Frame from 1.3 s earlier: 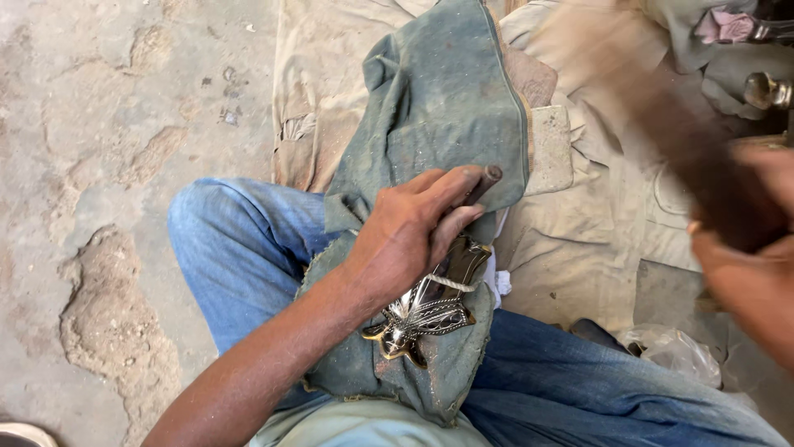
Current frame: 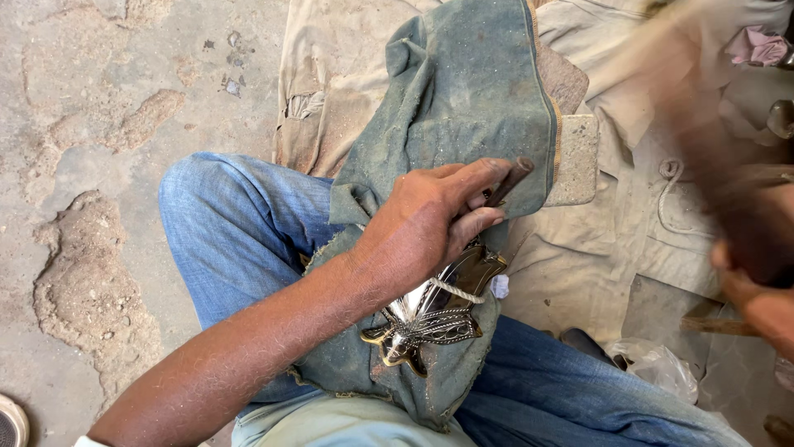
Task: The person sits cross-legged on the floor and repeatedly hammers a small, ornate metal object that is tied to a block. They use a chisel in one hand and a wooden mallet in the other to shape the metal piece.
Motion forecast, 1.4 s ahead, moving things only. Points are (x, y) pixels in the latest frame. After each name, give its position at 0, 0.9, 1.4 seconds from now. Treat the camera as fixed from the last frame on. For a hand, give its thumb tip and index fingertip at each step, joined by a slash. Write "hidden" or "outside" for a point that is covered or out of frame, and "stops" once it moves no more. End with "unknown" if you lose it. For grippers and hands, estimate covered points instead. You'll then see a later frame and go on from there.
dark wooden mallet: (717, 168) (657, 169) (752, 132)
right hand: (715, 256)/(724, 247) (698, 264)/(697, 232) (687, 261)/(702, 214)

